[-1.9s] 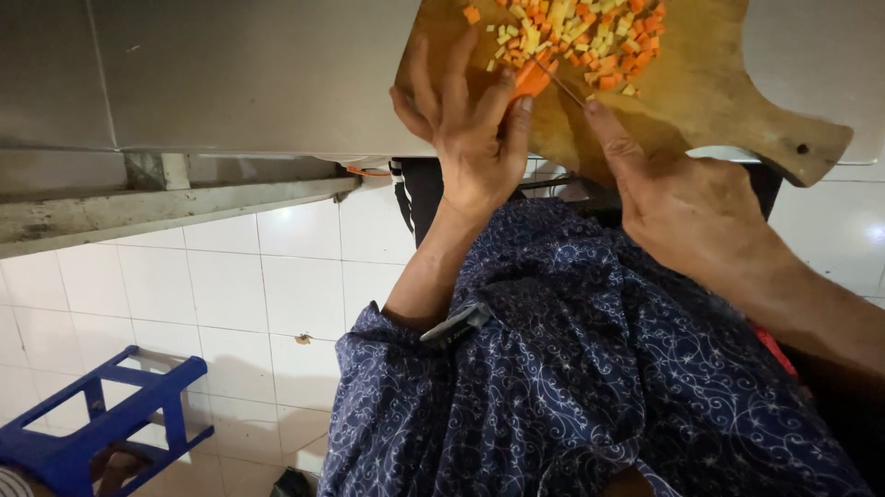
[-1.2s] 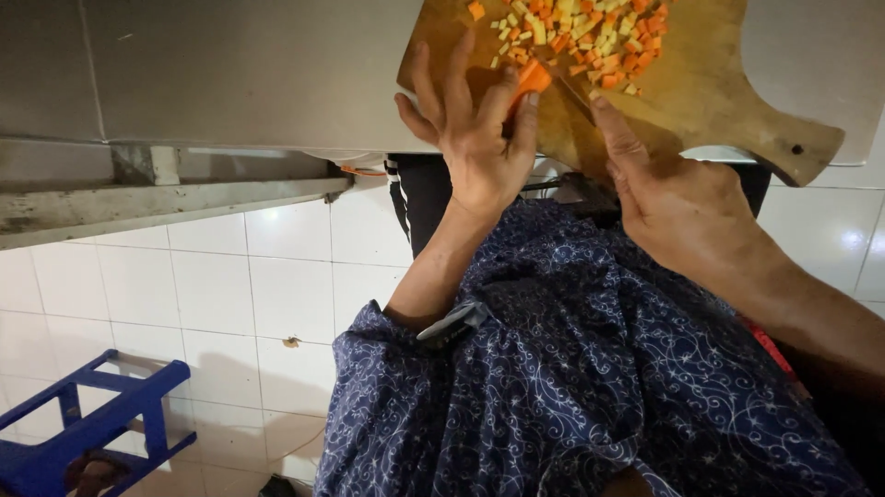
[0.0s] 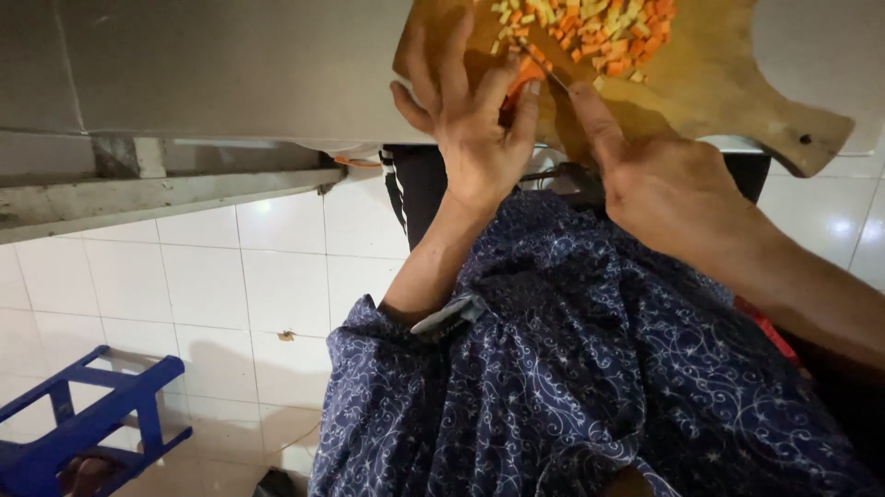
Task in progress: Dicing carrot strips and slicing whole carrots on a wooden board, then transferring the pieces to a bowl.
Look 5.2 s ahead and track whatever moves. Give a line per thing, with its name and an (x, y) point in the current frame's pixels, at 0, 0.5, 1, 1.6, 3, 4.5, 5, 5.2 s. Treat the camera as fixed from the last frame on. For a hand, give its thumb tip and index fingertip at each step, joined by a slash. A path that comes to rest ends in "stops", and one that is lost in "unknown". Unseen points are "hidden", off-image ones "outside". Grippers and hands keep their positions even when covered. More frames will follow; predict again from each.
yellow-handled knife: (567, 90) (584, 108) (593, 101) (592, 101) (520, 101) (593, 106) (574, 100) (602, 103)
left hand: (532, 85)/(524, 76) (539, 97)/(505, 58) (518, 110)/(501, 77) (541, 96)/(515, 67) (468, 71)/(461, 77) (539, 90)/(527, 84) (532, 93)/(528, 81) (540, 82)/(536, 82)
right hand: (624, 165)/(585, 85) (610, 169)/(601, 98) (617, 167)/(610, 86) (615, 168)/(608, 90) (556, 172)/(532, 95) (624, 175)/(612, 108) (624, 164)/(590, 93) (629, 171)/(622, 90)

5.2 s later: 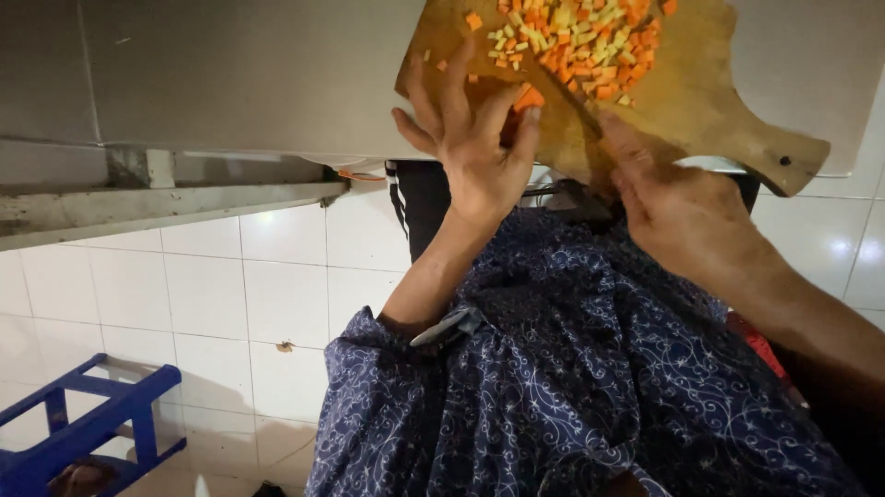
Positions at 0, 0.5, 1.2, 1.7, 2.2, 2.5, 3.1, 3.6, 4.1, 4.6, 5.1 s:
yellow-handled knife: (592, 124) (580, 131) (581, 137) (561, 130) (580, 144) (570, 143) (564, 138) (560, 142) (604, 132) (727, 87) (697, 71)
pile of diced carrot: (581, 41) (581, 41) (581, 41) (581, 41) (581, 41) (581, 41) (581, 41) (581, 41) (581, 41) (579, 0) (574, 11)
left hand: (532, 105)/(528, 104) (533, 116)/(524, 104) (532, 114)/(526, 111) (525, 119)/(527, 109) (530, 115)/(513, 89) (516, 121)/(515, 118) (509, 120)/(516, 127) (512, 113)/(516, 119) (513, 77)/(504, 109) (648, 62)/(663, 28) (460, 180)/(462, 162)
right hand: (618, 188)/(610, 112) (602, 191)/(595, 124) (605, 191)/(601, 121) (615, 197)/(579, 128) (601, 198)/(601, 123) (598, 198)/(589, 135) (590, 186)/(574, 118) (593, 199)/(579, 134) (626, 179)/(637, 143) (748, 132)/(746, 100) (710, 110)/(743, 95)

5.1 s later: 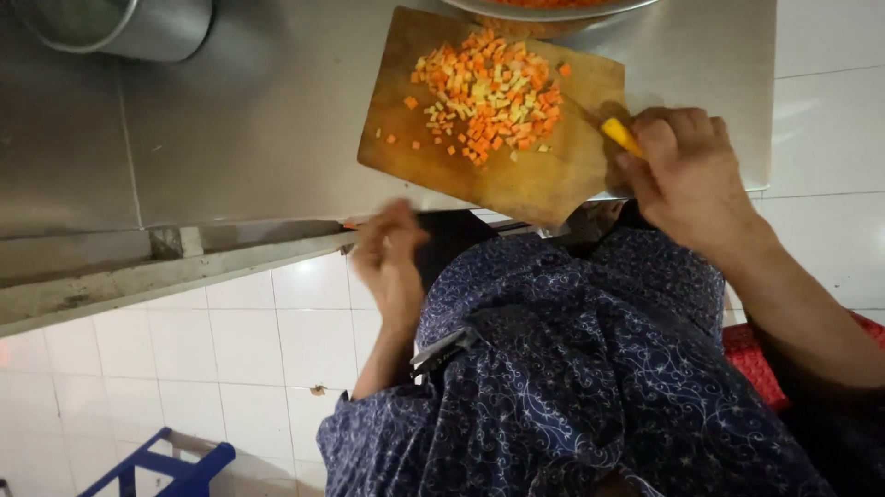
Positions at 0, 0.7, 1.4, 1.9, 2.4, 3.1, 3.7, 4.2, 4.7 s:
yellow-handled knife: (604, 124) (563, 190) (802, 4) hidden hidden outside outside outside hidden
wooden cutting board: (509, 119) (440, 193) (397, 78) (488, 29) outside outside outside outside (348, 126)
pile of diced carrot: (488, 94) (422, 161) (344, 31) hidden hidden outside outside stops
left hand: (417, 235)/(416, 221) (441, 268)/(434, 239) (345, 155)/(319, 96) unknown
right hand: (624, 154)/(644, 140) (581, 215)/(594, 197) (790, 43)/(797, 67) unknown

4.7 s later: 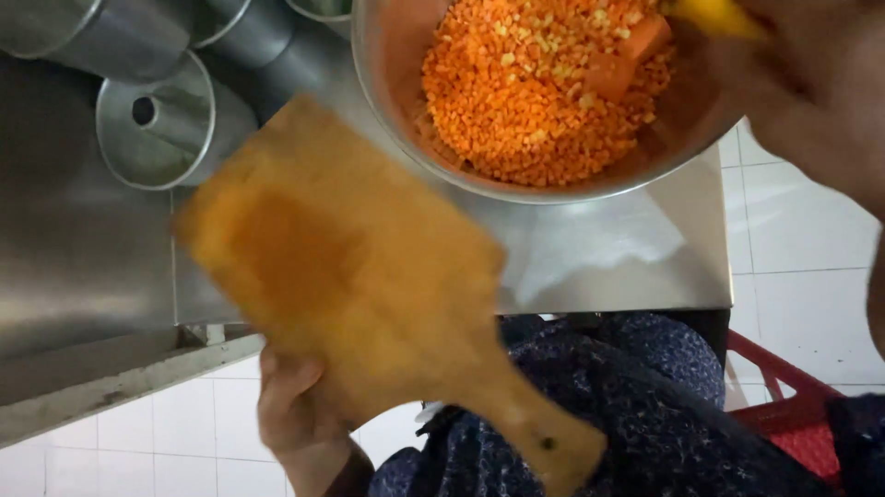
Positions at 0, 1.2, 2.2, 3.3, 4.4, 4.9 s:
yellow-handled knife: hidden (767, 127) (772, 113) (753, 109) (748, 109) (746, 106)
wooden cutting board: (362, 276) (458, 234) stops
thick carrot chunk: (608, 76) (608, 76) (608, 76) (625, 46) (530, 85) (529, 58)
left hand: (331, 366)/(325, 352) (516, 155)/(515, 147) (585, 72)/(591, 65) (636, 74)/(628, 35) (546, 59)/(555, 25) (538, 38)/outside

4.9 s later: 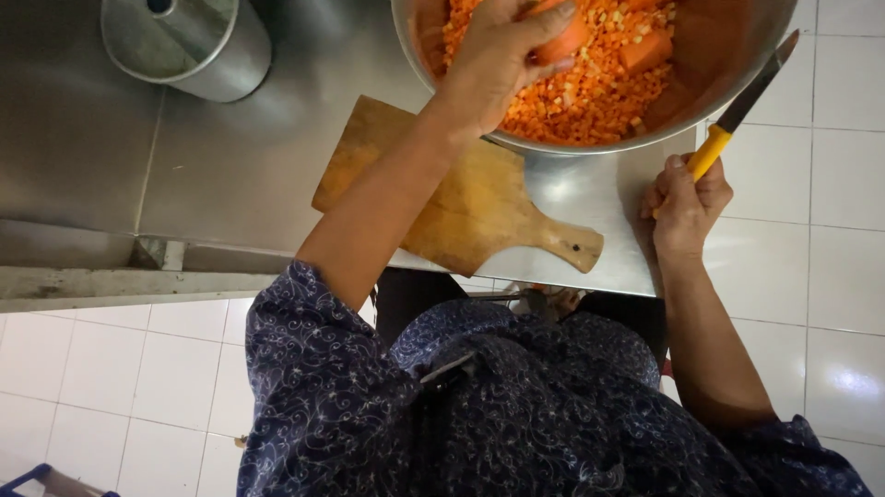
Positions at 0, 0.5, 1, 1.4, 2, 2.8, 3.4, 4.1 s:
thick carrot chunk: (556, 30) (387, 151) stops
thick carrot chunk: (646, 51) (646, 51) (646, 51) hidden hidden (490, 125) (450, 154) (439, 155)
left hand: (567, 15)/outside (399, 152)/(376, 124) (662, 49)/(653, 29) (644, 96)/(685, 49) (635, 48)/(641, 42) (483, 92)/(476, 94) (460, 164)/(452, 148) unknown

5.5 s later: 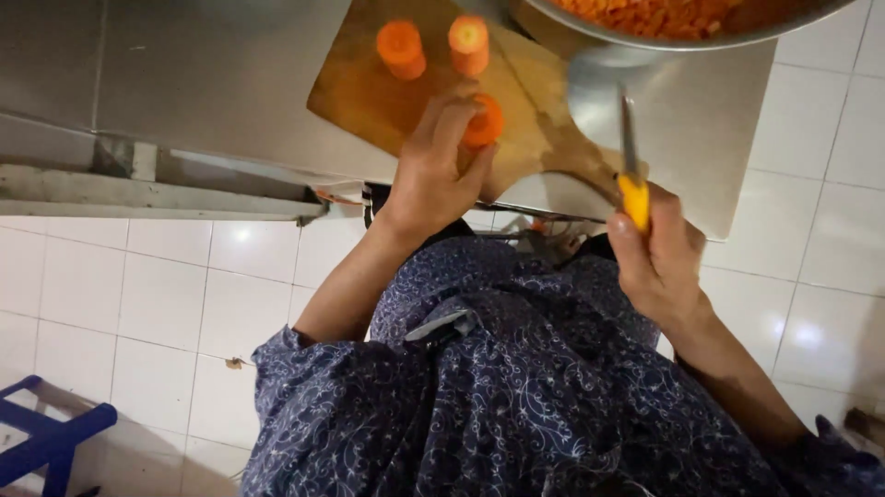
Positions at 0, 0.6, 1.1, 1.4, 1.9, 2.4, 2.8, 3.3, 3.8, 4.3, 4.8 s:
yellow-handled knife: (632, 177) (563, 171) (551, 173) (552, 173) (543, 174) (528, 169) (528, 167) (520, 165) (519, 167) (535, 156) (525, 169)
thick carrot chunk: (480, 121) (476, 120) (486, 126) (483, 128) (483, 134) stops
flat carrot slice: hidden hidden hidden hidden hidden hidden hidden hidden (513, 121) (536, 104) (536, 104)
left hand: (486, 141)/(482, 110) (460, 126)/(451, 94) (479, 130)/(481, 105) (489, 130)/(484, 108) (496, 128)/(484, 120) (496, 128)/(478, 123) (498, 125)/(477, 128) (497, 126)/(478, 134) (488, 128)/(477, 122) stops
right hand: (621, 217)/(629, 194) (561, 210)/(569, 180) (551, 209)/(562, 184) (550, 211)/(563, 187) (547, 210)/(564, 202) (532, 204)/(554, 201) (528, 205)/(555, 207) (518, 201)/(541, 198) (523, 207)/(526, 171) (533, 188)/(540, 201) (525, 203)/(544, 207)

